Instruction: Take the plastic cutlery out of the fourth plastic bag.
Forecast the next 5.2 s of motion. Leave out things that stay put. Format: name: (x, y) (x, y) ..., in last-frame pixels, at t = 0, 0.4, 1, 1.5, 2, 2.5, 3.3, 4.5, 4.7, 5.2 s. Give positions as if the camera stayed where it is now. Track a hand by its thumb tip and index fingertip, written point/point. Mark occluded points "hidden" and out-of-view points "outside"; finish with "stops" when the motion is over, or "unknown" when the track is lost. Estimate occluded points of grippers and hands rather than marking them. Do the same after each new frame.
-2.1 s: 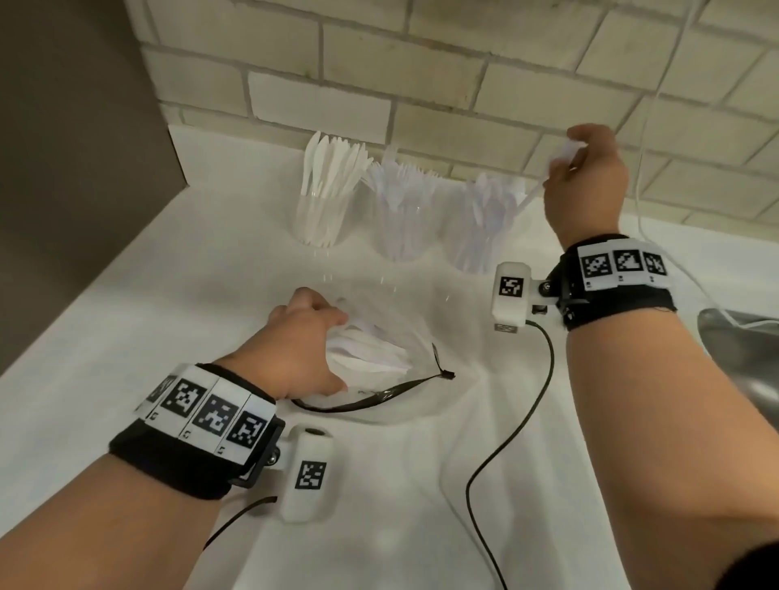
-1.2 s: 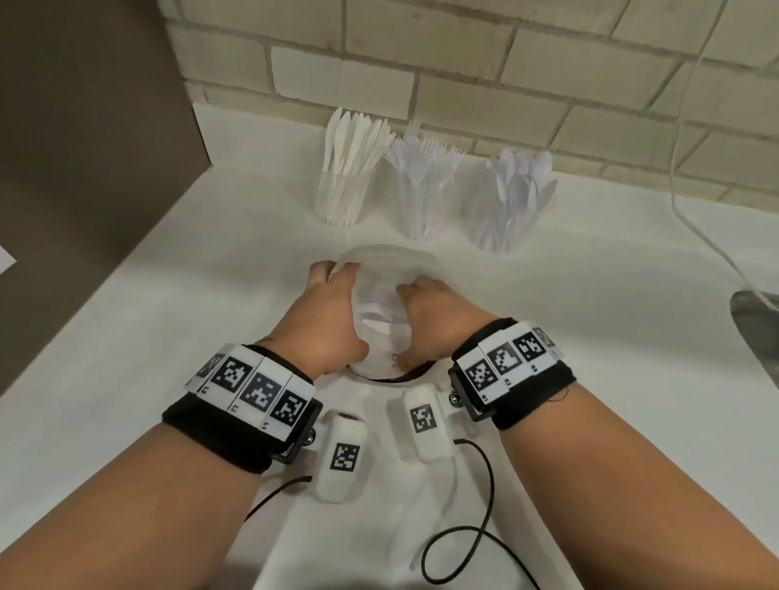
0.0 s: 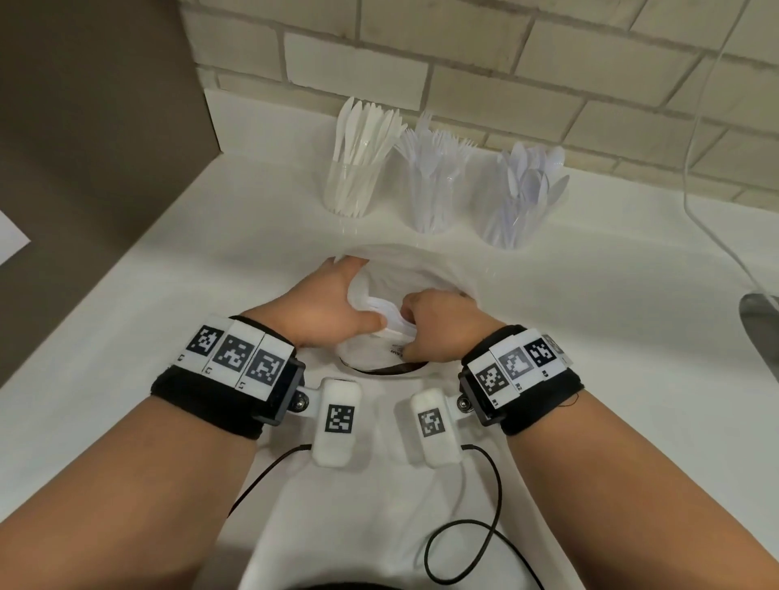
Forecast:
translucent plastic zip bag: (399, 304) (391, 311) (376, 307) (396, 345) stops
bunch of white plastic knives: (389, 321) (390, 315) (416, 286) (463, 243) (387, 286) (385, 284) (352, 242) (355, 258) (360, 267) (367, 279)
pale lavender plastic forks: hidden hidden (433, 269) (458, 265) (382, 228) (370, 224) (336, 203) (363, 229) (365, 231) (367, 237)
left hand: (374, 324)/(370, 257) (336, 323)/(363, 268) (344, 320)/(362, 260) (376, 310)/(379, 286) (401, 199)/(411, 170) (375, 194)/(387, 161) (337, 160)/(317, 107) (381, 237)/(383, 222) (383, 261)/(385, 236) (399, 270)/(398, 248)
right hand: (402, 351)/(408, 326) (392, 346)/(412, 333) (409, 308)/(410, 292) (454, 214)/(448, 227) (355, 281)/(356, 272) (362, 307)/(356, 282) (358, 323)/(355, 291) (381, 218)/(386, 209) (342, 232)/(367, 228) (360, 243)/(380, 252)

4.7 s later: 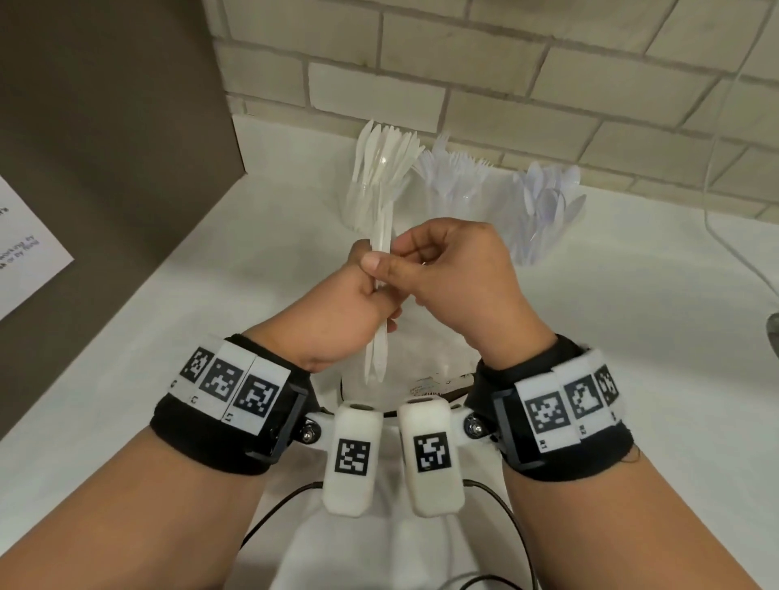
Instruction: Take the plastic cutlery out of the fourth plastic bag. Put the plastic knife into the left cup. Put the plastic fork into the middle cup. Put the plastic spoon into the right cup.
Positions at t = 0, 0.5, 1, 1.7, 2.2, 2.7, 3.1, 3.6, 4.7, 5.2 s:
translucent plastic zip bag: (420, 362) (420, 362) (420, 362) (420, 362) (420, 362) (420, 362) (420, 362) (420, 362) (420, 362) (436, 340)
bunch of white plastic knives: (381, 286) (388, 297) (377, 289) (389, 279) (406, 270) (473, 212) (418, 65) (372, 165) stops
pale lavender plastic forks: (386, 251) (388, 257) (390, 262) (390, 249) (391, 239) (353, 246) (337, 240) (328, 246) (546, 107) (468, 193)
left hand: (403, 280)/(405, 255) (420, 289)/(418, 267) (390, 268)/(408, 261) (392, 259)/(415, 237) (392, 262)/(414, 245) (364, 261)/(384, 251) (348, 251)/(366, 246) (338, 258)/(356, 254) (441, 411)/(451, 328) (431, 391)/(433, 333)
right hand: (365, 253)/(389, 249) (382, 263)/(401, 272) (437, 210)/(432, 223) (400, 253)/(395, 262) (401, 241)/(393, 246) (470, 188)/(458, 189) (424, 49)/(415, 49) (370, 118)/(383, 99) (572, 88)/(588, 52) (479, 169)/(478, 152)

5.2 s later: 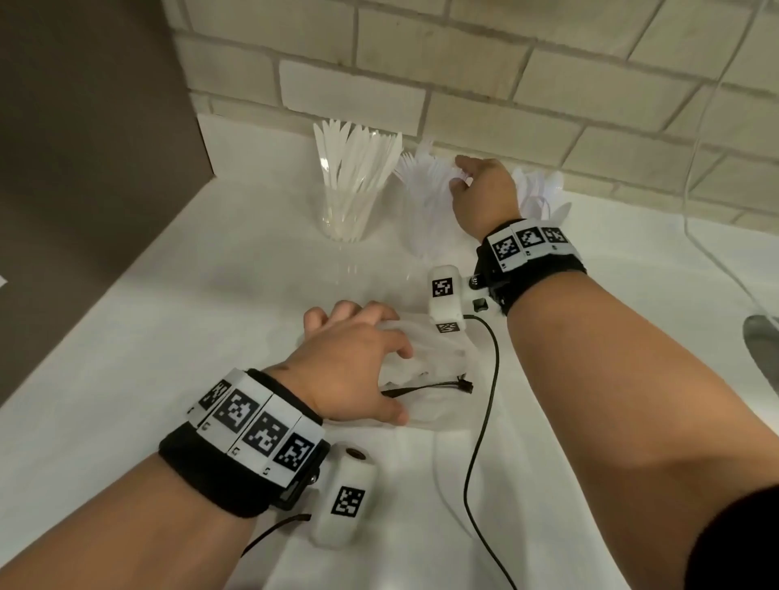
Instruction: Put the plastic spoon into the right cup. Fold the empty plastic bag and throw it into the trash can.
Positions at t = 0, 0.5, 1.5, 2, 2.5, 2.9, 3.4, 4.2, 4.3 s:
translucent plastic zip bag: (420, 369) (378, 287) (415, 297) (420, 259) (420, 349) (402, 289) (368, 277) (396, 369) (410, 358)
left hand: (415, 416)/(416, 351) (344, 274)/(338, 289) (235, 225)/(291, 236) (300, 287)/(271, 250) (373, 367)/(380, 312) (344, 274)/(349, 264) (279, 251)/(291, 233) (356, 369)/(347, 329) (345, 372)/(375, 359)
right hand: (462, 175)/(460, 157) (463, 200)/(467, 193) (544, 282)/(521, 287) (505, 304)/(510, 272) (512, 295)/(479, 253) (454, 312)/(452, 300) (508, 275)/(478, 295) (465, 334)/(470, 290) (459, 339)/(469, 286)

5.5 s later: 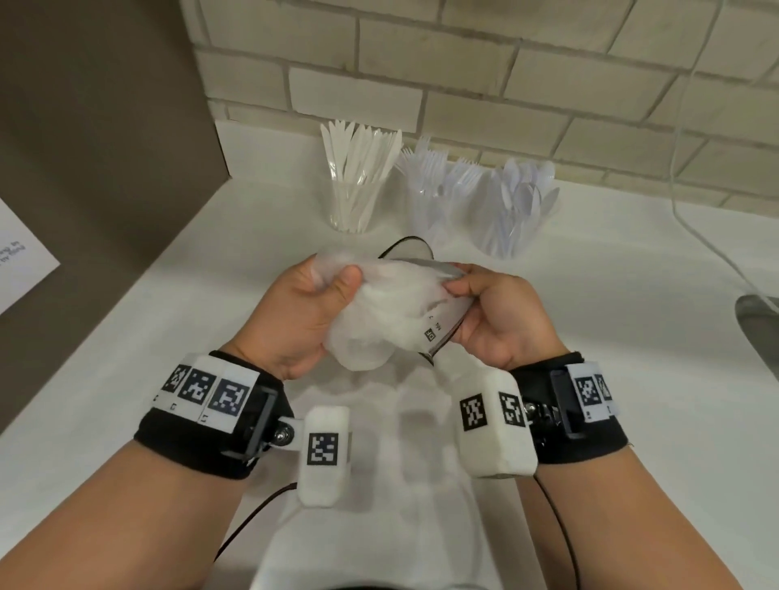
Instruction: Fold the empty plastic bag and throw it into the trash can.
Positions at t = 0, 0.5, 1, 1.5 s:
left hand: (368, 269)/(382, 267) (385, 279)/(406, 266) (401, 325)/(406, 241) (356, 266)/(382, 278)
right hand: (444, 288)/(430, 267) (377, 312)/(386, 264) (392, 331)/(395, 313) (410, 326)/(393, 298)

